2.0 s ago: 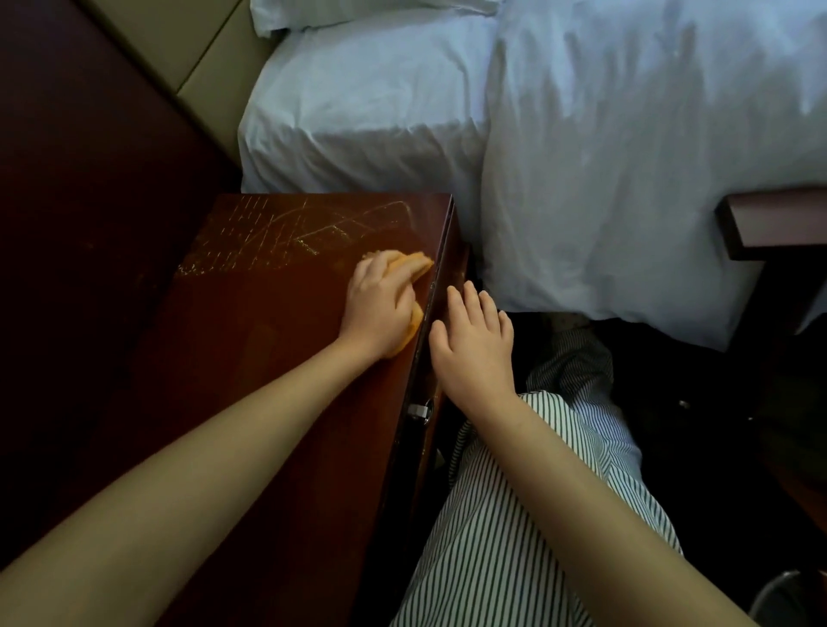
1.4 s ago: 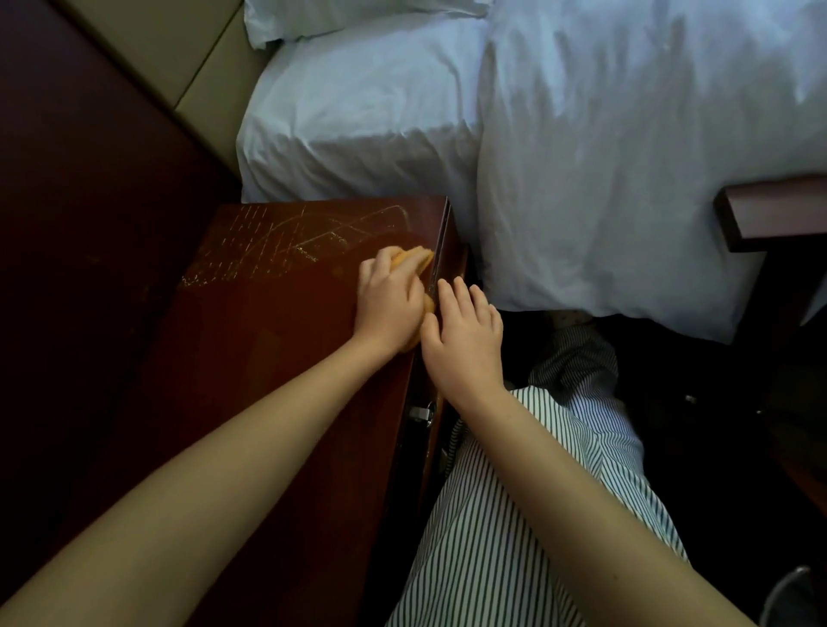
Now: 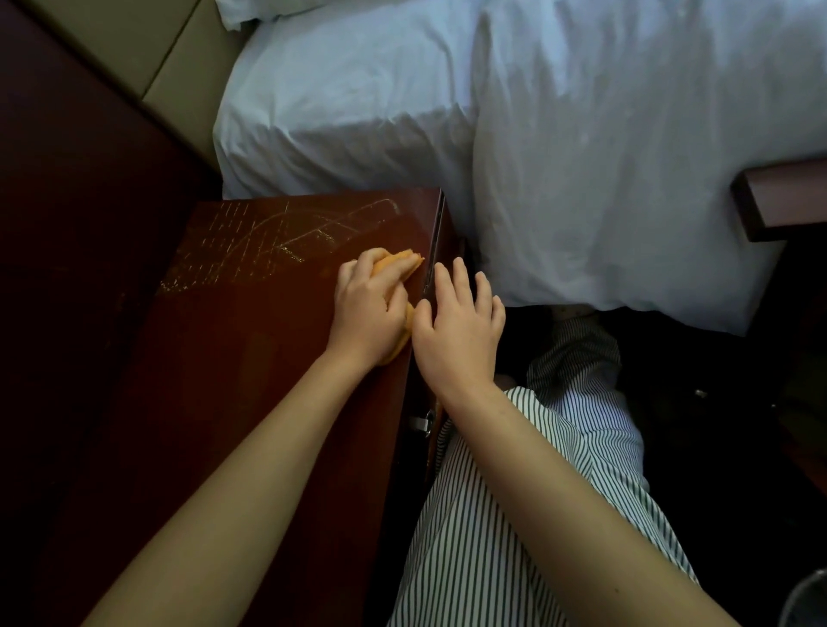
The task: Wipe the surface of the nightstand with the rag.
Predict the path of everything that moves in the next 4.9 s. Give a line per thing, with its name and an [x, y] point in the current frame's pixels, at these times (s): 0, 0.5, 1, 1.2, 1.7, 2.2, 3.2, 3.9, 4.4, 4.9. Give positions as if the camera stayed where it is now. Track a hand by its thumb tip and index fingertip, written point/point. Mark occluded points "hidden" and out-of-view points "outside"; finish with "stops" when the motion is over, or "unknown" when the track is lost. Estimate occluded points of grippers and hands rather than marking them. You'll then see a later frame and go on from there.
orange rag: [392, 293] [406, 261] [424, 228] [426, 242] [349, 281] [339, 328] [264, 321] [249, 323] [255, 343] [297, 321]
left hand: [395, 280]/[411, 249] [413, 255]/[423, 228] [421, 208]/[432, 183] [423, 236]/[439, 210] [344, 263]/[348, 235] [336, 308]/[350, 278] [256, 305]/[256, 279] [238, 306]/[243, 280] [254, 326]/[269, 298] [291, 305]/[305, 277]
right hand: [425, 295]/[442, 254] [419, 291]/[430, 247] [431, 289]/[451, 250] [436, 287]/[456, 245] [417, 301]/[431, 259] [408, 305]/[422, 262] [338, 342]/[346, 296] [334, 350]/[346, 311] stops

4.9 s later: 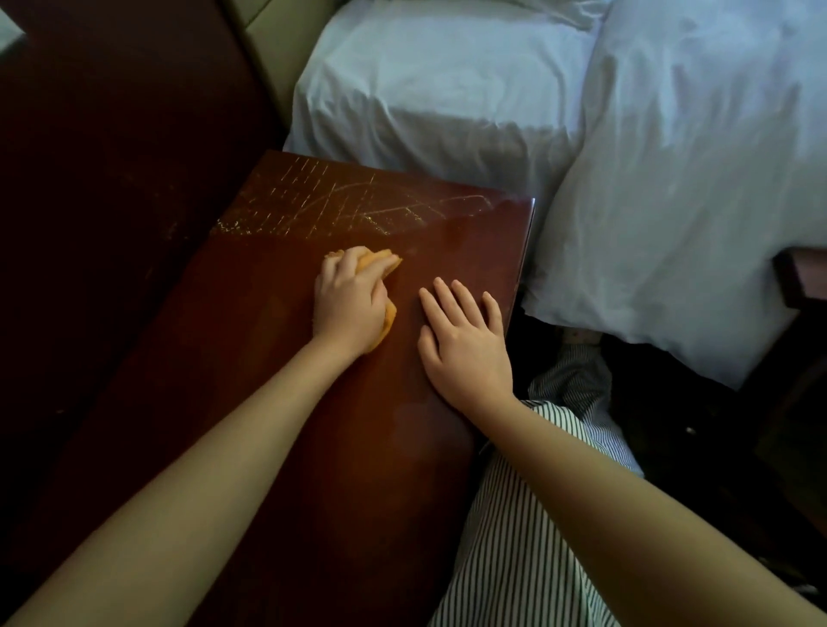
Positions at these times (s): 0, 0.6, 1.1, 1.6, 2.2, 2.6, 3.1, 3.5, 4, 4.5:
orange rag: [373, 292] [366, 268] [342, 288] [366, 313] [403, 302] [388, 267] [395, 290] [444, 273] [433, 254] [403, 283]
left hand: [375, 275]/[390, 251] [365, 254]/[373, 229] [344, 271]/[358, 246] [377, 300]/[398, 279] [409, 283]/[427, 263] [386, 245]/[388, 221] [399, 270]/[410, 245] [448, 253]/[461, 230] [434, 234]/[432, 213] [406, 262]/[415, 236]
right hand: [423, 323]/[426, 289] [430, 319]/[432, 285] [431, 317]/[434, 285] [435, 316]/[444, 287] [442, 314]/[444, 282] [449, 317]/[444, 283] [485, 313]/[476, 276] [495, 312]/[493, 268] [508, 323]/[515, 273] [498, 317]/[504, 273]

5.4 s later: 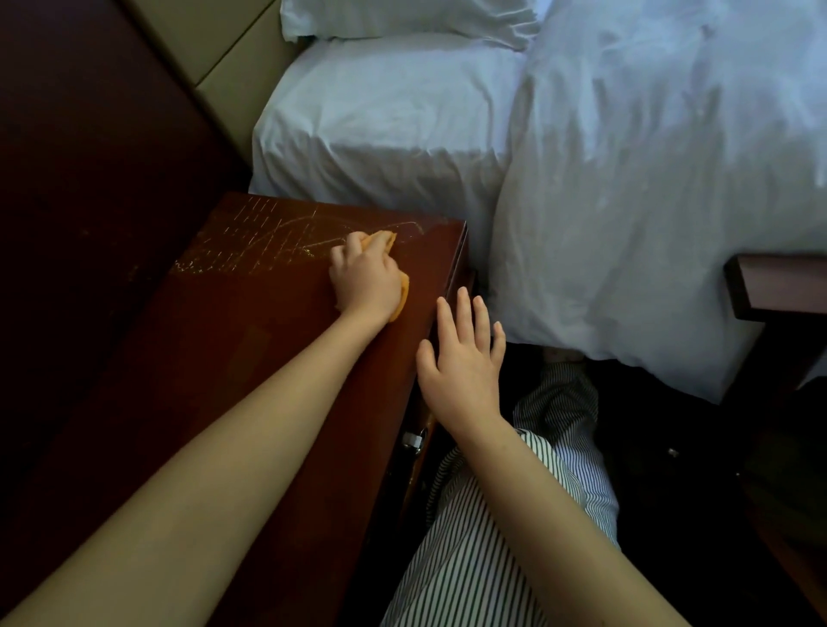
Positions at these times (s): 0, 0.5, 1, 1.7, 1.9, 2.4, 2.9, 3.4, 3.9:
orange rag: [384, 270] [375, 295] [387, 309] [400, 277] [423, 247] [402, 319] [392, 306] [202, 332] [242, 337]
left hand: [380, 251]/[382, 227] [374, 273]/[380, 248] [393, 289]/[410, 264] [403, 255]/[416, 231] [422, 225]/[428, 204] [409, 304]/[429, 281] [396, 295]/[406, 270] [199, 316]/[203, 292] [243, 319]/[262, 295]
right hand: [426, 333]/[442, 287] [428, 332]/[445, 287] [429, 329]/[443, 285] [455, 325]/[464, 281] [451, 324]/[467, 283] [460, 324]/[472, 286] [409, 329]/[419, 287] [359, 334]/[369, 295] [324, 345]/[341, 300]

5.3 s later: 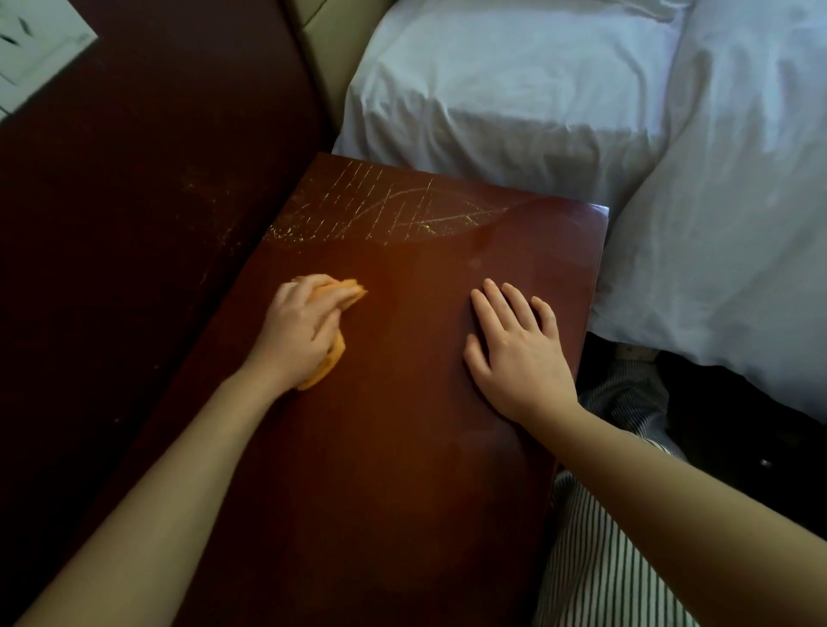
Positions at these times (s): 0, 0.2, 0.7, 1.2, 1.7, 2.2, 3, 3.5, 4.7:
orange rag: [324, 323] [318, 283] [320, 299] [359, 307] [417, 298] [387, 274] [389, 288] [387, 264] [392, 266]
left hand: [334, 305]/[357, 280] [315, 264]/[315, 237] [321, 281]/[329, 252] [364, 289]/[387, 264] [419, 280]/[436, 254] [382, 260]/[389, 231] [390, 271]/[410, 246] [384, 246]/[393, 220] [388, 248]/[394, 222]

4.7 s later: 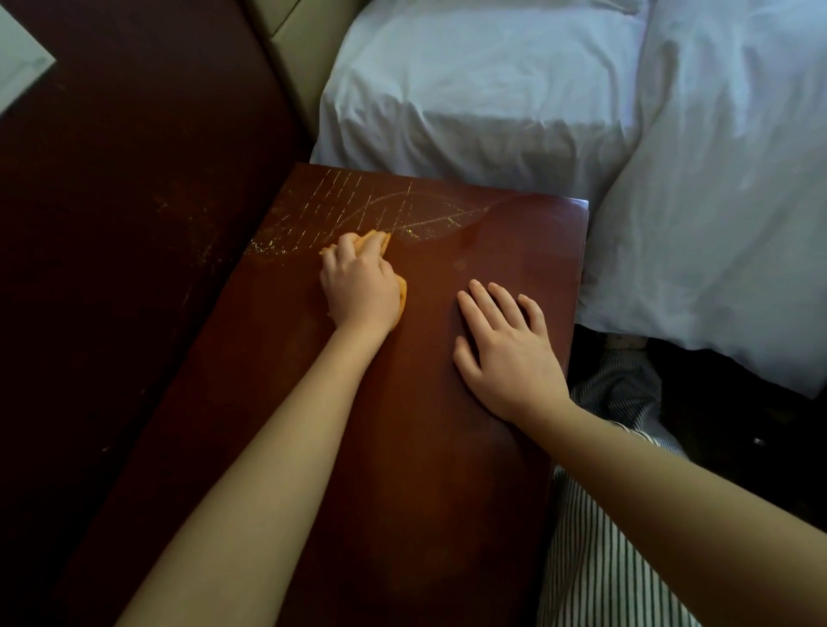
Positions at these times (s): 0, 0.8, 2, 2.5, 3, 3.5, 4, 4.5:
orange rag: [377, 273] [397, 268] [400, 263] [389, 274] [403, 291] [440, 275] [443, 246] [433, 246]
left hand: [372, 255]/[376, 229] [396, 251]/[405, 226] [399, 243]/[406, 219] [390, 252]/[400, 228] [412, 274]/[433, 254] [447, 258]/[467, 236] [446, 228]/[459, 206] [433, 224]/[441, 201]
right hand: [459, 334]/[466, 296] [458, 333]/[463, 297] [459, 333]/[462, 296] [458, 333]/[463, 301] [461, 335]/[474, 289] [459, 334]/[470, 301] [459, 333]/[471, 299] [463, 333]/[495, 288]

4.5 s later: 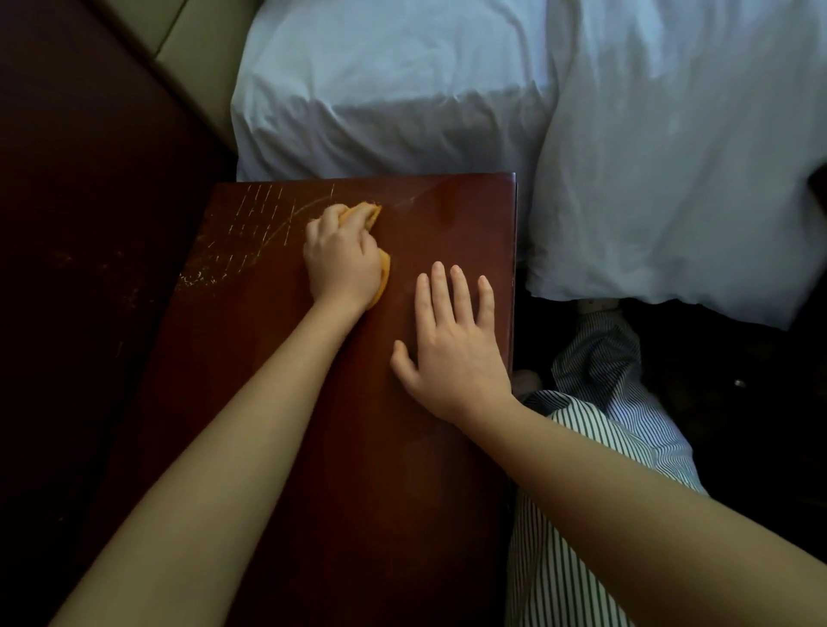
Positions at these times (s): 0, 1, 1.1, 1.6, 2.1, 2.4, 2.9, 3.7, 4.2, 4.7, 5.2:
orange rag: [364, 248] [398, 259] [391, 268] [427, 207] [344, 324] [225, 376] [185, 318] [202, 335] [199, 308] [196, 321] [205, 348]
left hand: [358, 226]/[365, 200] [406, 251]/[429, 233] [401, 261]/[423, 242] [428, 191]/[443, 168] [351, 308]/[368, 282] [225, 358]/[239, 327] [177, 296]/[182, 273] [196, 316]/[217, 289] [188, 289]/[198, 264] [179, 300]/[180, 279] [199, 326]/[214, 299]
right hand: [401, 336]/[432, 281] [400, 338]/[401, 265] [400, 335]/[400, 265] [402, 341]/[402, 263] [398, 342]/[386, 283] [386, 365]/[360, 315] [383, 363]/[364, 314] [382, 365]/[369, 313] [382, 365]/[369, 313] [383, 364]/[371, 312] [382, 364]/[376, 320]

